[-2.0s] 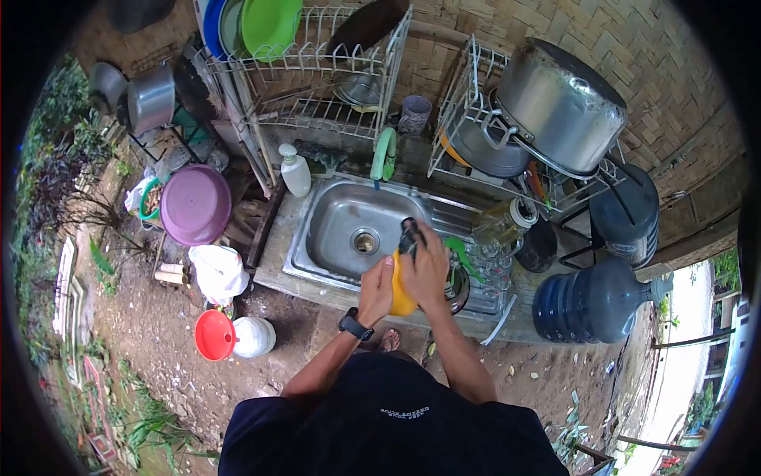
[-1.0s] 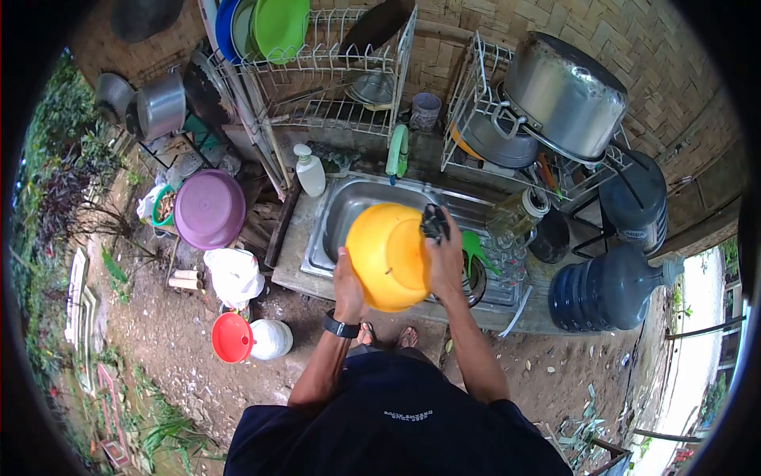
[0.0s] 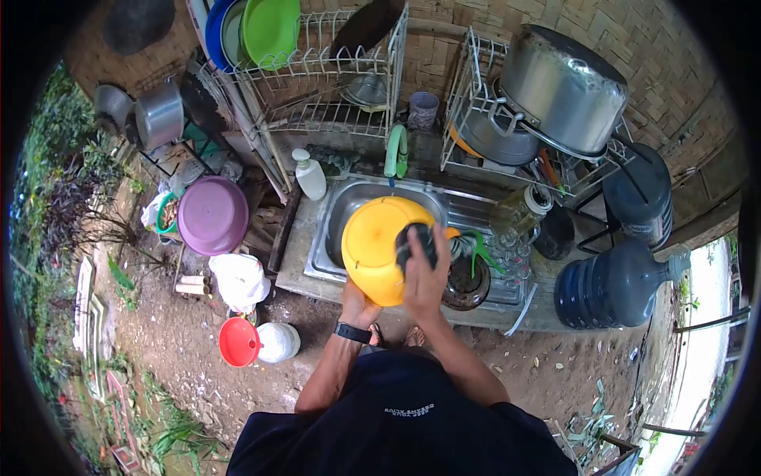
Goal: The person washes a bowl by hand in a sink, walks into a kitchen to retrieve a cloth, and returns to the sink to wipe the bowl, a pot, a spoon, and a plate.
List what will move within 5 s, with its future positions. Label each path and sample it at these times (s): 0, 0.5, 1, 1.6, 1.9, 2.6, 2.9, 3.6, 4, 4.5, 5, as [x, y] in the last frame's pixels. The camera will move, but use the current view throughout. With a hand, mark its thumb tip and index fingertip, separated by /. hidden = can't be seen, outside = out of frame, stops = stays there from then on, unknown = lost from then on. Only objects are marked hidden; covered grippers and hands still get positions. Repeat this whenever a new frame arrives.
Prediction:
yellow bowl with white inside: [388, 250] [394, 263] [407, 258] [393, 232] [400, 269] [386, 239] [381, 244] [393, 236] [391, 239] [397, 242] [412, 258]
dark checkered cloth: [415, 243] [431, 217] [426, 218] [454, 244] [462, 256] [380, 263] [411, 248] [385, 269] [381, 274] [385, 279] [396, 234]
left hand: [353, 263]/[373, 253] [346, 265]/[371, 256] [388, 262]/[389, 271] [332, 242]/[365, 230] [336, 238]/[377, 247] [347, 263]/[337, 239] [340, 258]/[334, 238] [367, 255]/[354, 239] [369, 261]/[358, 244] [354, 255]/[356, 243] [366, 255]/[370, 244]
right hand: [413, 260]/[413, 234] [436, 226]/[428, 211] [423, 237]/[420, 213] [463, 240]/[455, 225] [470, 245]/[462, 250] [368, 284]/[360, 273] [402, 279]/[403, 271] [386, 296]/[378, 279] [393, 301]/[381, 284] [402, 305]/[387, 283] [404, 246]/[405, 226]

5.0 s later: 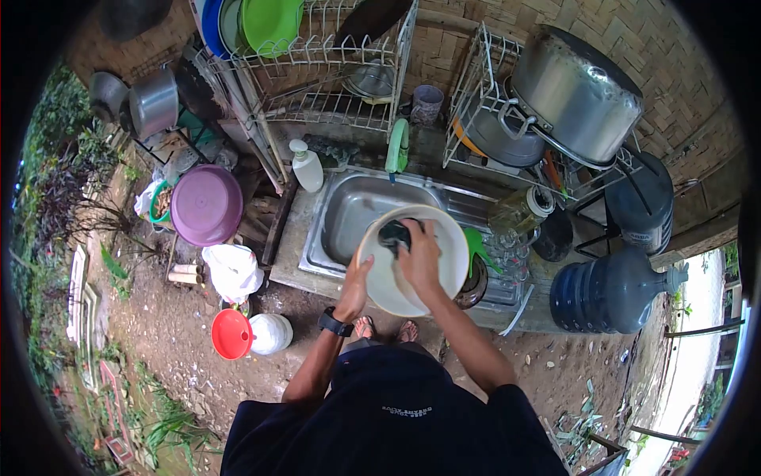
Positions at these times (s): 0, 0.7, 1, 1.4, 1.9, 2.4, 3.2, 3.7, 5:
yellow bowl with white inside: [413, 259] [395, 252] [411, 254] [389, 237] [392, 251] [378, 241] [423, 283] [409, 259] [518, 233]
dark checkered cloth: [397, 234] [401, 272] [377, 245] [390, 255] [380, 285] [352, 283] [449, 275] [490, 271] [509, 279]
left hand: [366, 255]/[369, 242] [343, 250]/[352, 238] [357, 253]/[361, 240] [345, 255]/[344, 236] [343, 259]/[342, 241] [325, 259]/[336, 247] [395, 286]/[402, 273] [387, 278]/[388, 271] [486, 232]/[494, 235]
right hand: [405, 247]/[407, 227] [408, 277]/[396, 271] [379, 257]/[378, 238] [402, 244]/[427, 214] [404, 291]/[385, 279] [362, 287]/[352, 271] [444, 271]/[432, 259] [481, 280]/[497, 271] [569, 255]/[554, 237]

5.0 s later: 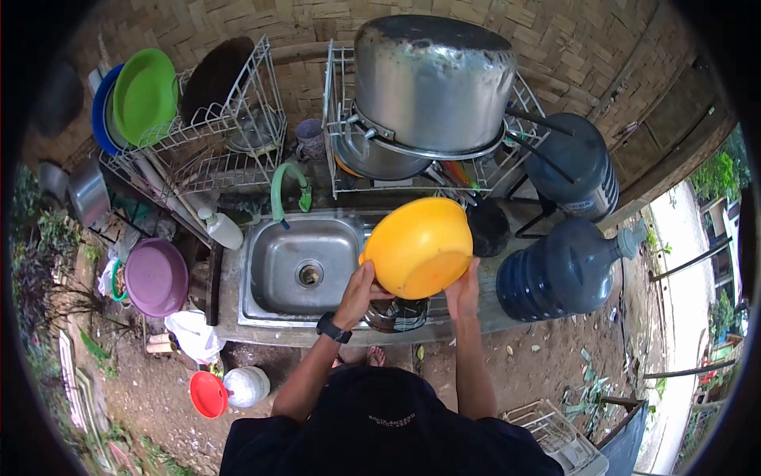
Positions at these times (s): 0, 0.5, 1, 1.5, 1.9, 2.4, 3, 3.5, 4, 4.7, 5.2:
yellow bowl with white inside: [419, 248] [450, 190] [467, 172] [470, 166] [467, 167] stops
dark checkered cloth: [404, 312] [404, 312] [404, 312] [404, 312] [404, 312] [404, 312] [399, 288] [414, 307] [370, 294] [325, 313] [314, 305]
green plastic ladle: [393, 262] [393, 262] [393, 262] [393, 262] [393, 262] [393, 262] [393, 262] [392, 260] [377, 268] [333, 282] [332, 281]
left hand: [368, 261]/[386, 260] [428, 209]/[410, 182] [449, 184]/[436, 155] [452, 175]/[444, 156] [448, 176]/[439, 153] [422, 189]/[420, 159] [359, 301]/[355, 296] [392, 282]/[382, 275] [355, 311]/[358, 312] [317, 313]/[326, 333] [318, 317]/[321, 332]
right hand: [476, 258]/[459, 241] [488, 200]/[476, 202] [495, 171]/[483, 181] [485, 156]/[477, 170] [484, 164]/[477, 170] [484, 173]/[481, 175] [401, 304]/[412, 293] [435, 302]/[428, 299] [370, 288]/[397, 278] [360, 283]/[365, 274] [331, 291]/[338, 280]

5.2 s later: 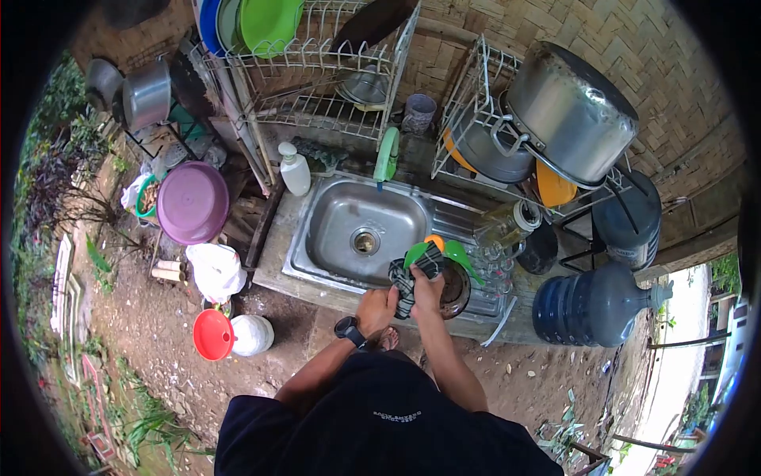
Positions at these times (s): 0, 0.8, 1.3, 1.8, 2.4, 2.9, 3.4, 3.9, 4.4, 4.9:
dark checkered cloth: [415, 274] [432, 260] [423, 263] [404, 271] [401, 291] [423, 250] [402, 264] [448, 272] [418, 264] [418, 264]
green plastic ladle: [415, 255] [411, 267] [414, 241] [392, 246] [362, 247] [387, 271] [371, 303] [381, 285] [365, 251] [343, 122]
left hand: [398, 287]/[391, 303] [393, 288]/[383, 309] [399, 277]/[391, 291] [383, 263]/[392, 264] [350, 230]/[370, 232] [382, 256]/[395, 269] [380, 258]/[396, 271] [371, 261]/[390, 271] [365, 253]/[353, 235] [329, 138]/[322, 113]
right hand: [413, 264]/[420, 255] [429, 244]/[422, 243] [425, 251]/[418, 250] [402, 285]/[403, 272] [402, 301]/[394, 287] [413, 254]/[426, 251] [392, 279]/[393, 256] [435, 288]/[451, 276] [421, 261]/[427, 251] [327, 146]/[331, 135]

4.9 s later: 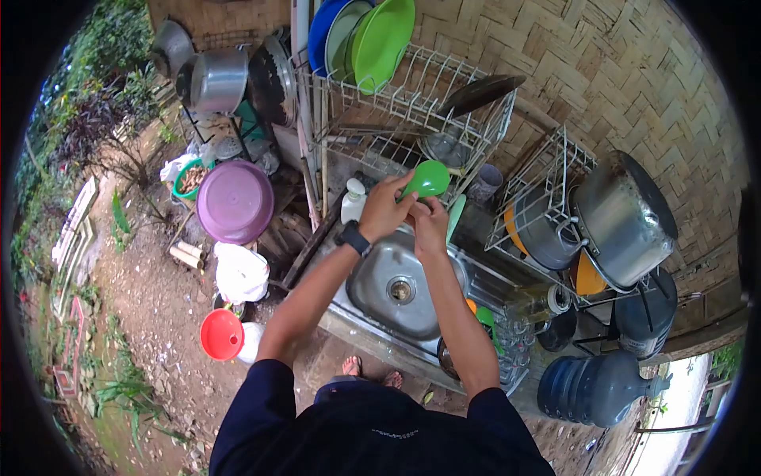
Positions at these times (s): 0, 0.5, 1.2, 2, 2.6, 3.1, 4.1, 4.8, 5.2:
dark checkered cloth: [476, 340] [476, 340] [488, 332] [495, 350] [495, 343] [500, 334] [435, 339] [439, 342] [479, 347]
green plastic rice spoon: [485, 318] [485, 318] [485, 318] [485, 318] [489, 327] [487, 322] [422, 292] [416, 289] [435, 321]
left hand: [415, 198]/[412, 171] [424, 177]/[438, 165] [433, 328]/[440, 321] [485, 330]/[496, 318] [486, 327]/[492, 316] [459, 335]/[458, 334] [420, 299]/[432, 304] [414, 297]/[429, 304] [430, 315]/[447, 326]
right hand: [409, 204]/[414, 194] [438, 224]/[438, 215] [474, 339]/[489, 331] [478, 374]/[487, 360] [480, 361]/[492, 349] [477, 332]/[484, 329] [428, 358]/[422, 333] [426, 349]/[425, 337] [447, 325]/[460, 317]

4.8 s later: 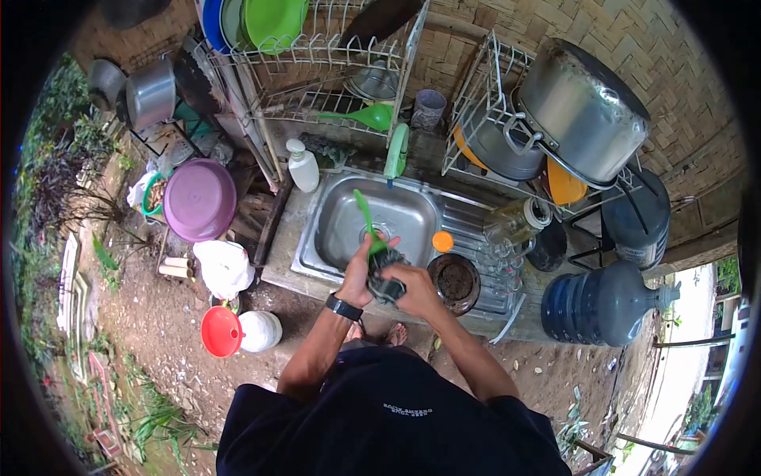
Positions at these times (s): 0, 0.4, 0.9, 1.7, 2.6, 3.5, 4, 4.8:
dark checkered cloth: [386, 275] [430, 269] [453, 240] [436, 260] [414, 229] [405, 270] [427, 248] [420, 270]
green plastic rice spoon: [371, 228] [398, 256] [425, 237] [421, 253] hidden [409, 226] [418, 224] [426, 232]
left hand: [367, 236]/[385, 240] [388, 251]/[408, 259] [410, 270]/[407, 273] [408, 281]/[408, 290] [402, 263]/[413, 259] [405, 268]/[412, 274] [399, 248]/[397, 281] [412, 274]/[420, 286]
right hand: [392, 289]/[388, 276] [409, 258]/[422, 248] [440, 234]/[443, 229] [437, 230]/[440, 229] [403, 255]/[409, 233] [409, 244]/[405, 253] [437, 238]/[453, 218] [418, 262]/[418, 256]

